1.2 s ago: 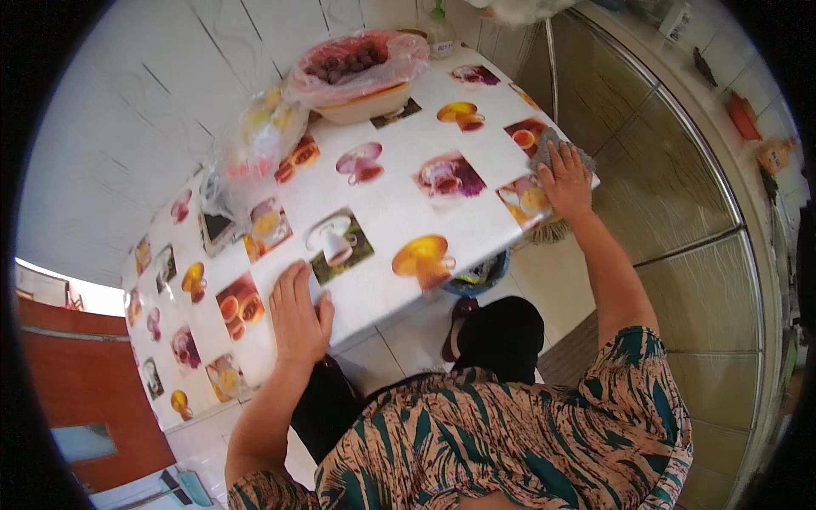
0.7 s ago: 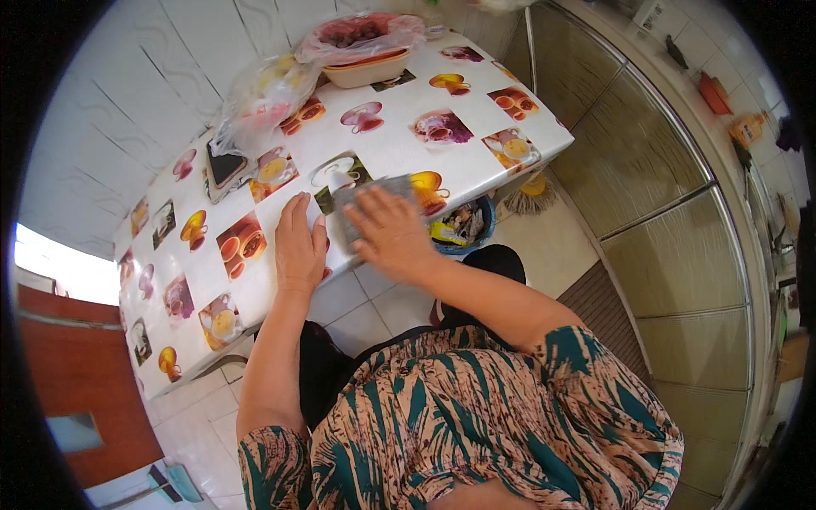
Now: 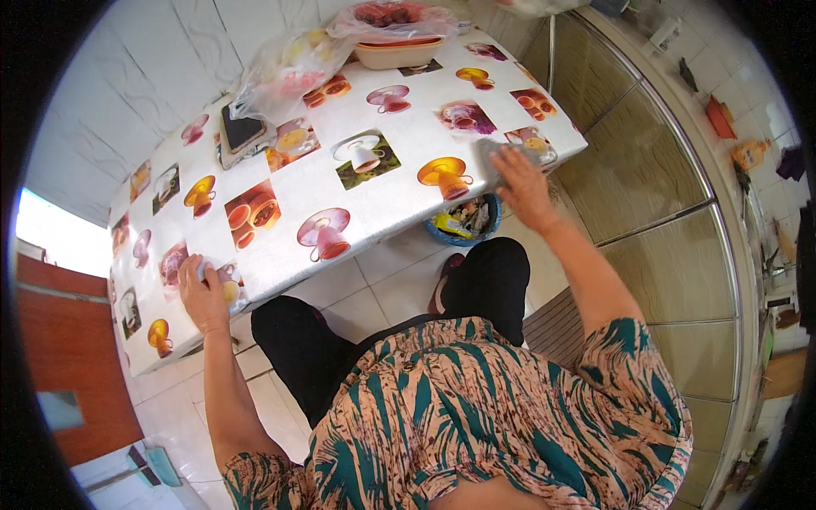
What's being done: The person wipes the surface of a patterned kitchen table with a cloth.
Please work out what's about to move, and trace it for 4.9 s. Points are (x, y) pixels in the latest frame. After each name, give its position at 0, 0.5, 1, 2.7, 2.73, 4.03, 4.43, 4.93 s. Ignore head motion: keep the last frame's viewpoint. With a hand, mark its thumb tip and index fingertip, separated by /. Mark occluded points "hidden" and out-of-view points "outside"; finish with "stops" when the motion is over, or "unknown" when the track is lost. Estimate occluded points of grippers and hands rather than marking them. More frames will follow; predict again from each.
gray cleaning cloth: (509, 162) (292, 244) (322, 234) (393, 91) (407, 91) (440, 173) (531, 149) (382, 171)
left hand: (204, 267)/(197, 257) (203, 264)/(203, 260) (200, 270)/(201, 266) (201, 284)/(201, 278) (201, 284)/(201, 279) (202, 277)/(200, 270) (253, 326)/(250, 316) (249, 334)/(242, 335)
right hand: (498, 193)/(491, 156) (298, 277)/(263, 264) (337, 266)/(296, 250) (378, 110)/(377, 88) (390, 108)/(390, 86) (426, 200)/(420, 165) (507, 159)/(515, 135) (370, 206)/(361, 168)

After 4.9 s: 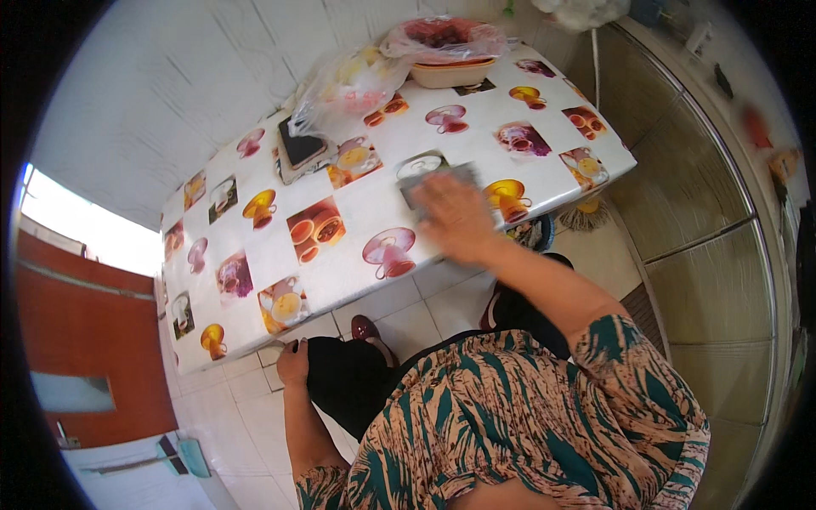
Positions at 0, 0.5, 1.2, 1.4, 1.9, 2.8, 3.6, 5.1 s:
gray cleaning cloth: (440, 193) (496, 184) (395, 244) (351, 267) (501, 204) (434, 222) (609, 148) (474, 130)
left hand: (303, 339)/(295, 339) (303, 339)/(295, 340) (312, 329)/(305, 323) (318, 334)/(309, 324) (369, 318)/(374, 298) (362, 245)/(344, 220) (367, 253)/(347, 227) (383, 251)/(357, 223)
right hand: (428, 226)/(420, 189) (478, 206)/(477, 175) (384, 288)/(368, 251) (348, 305)/(318, 287) (503, 233)/(480, 207) (411, 261)/(404, 221) (585, 139)/(597, 126) (445, 141)/(456, 114)

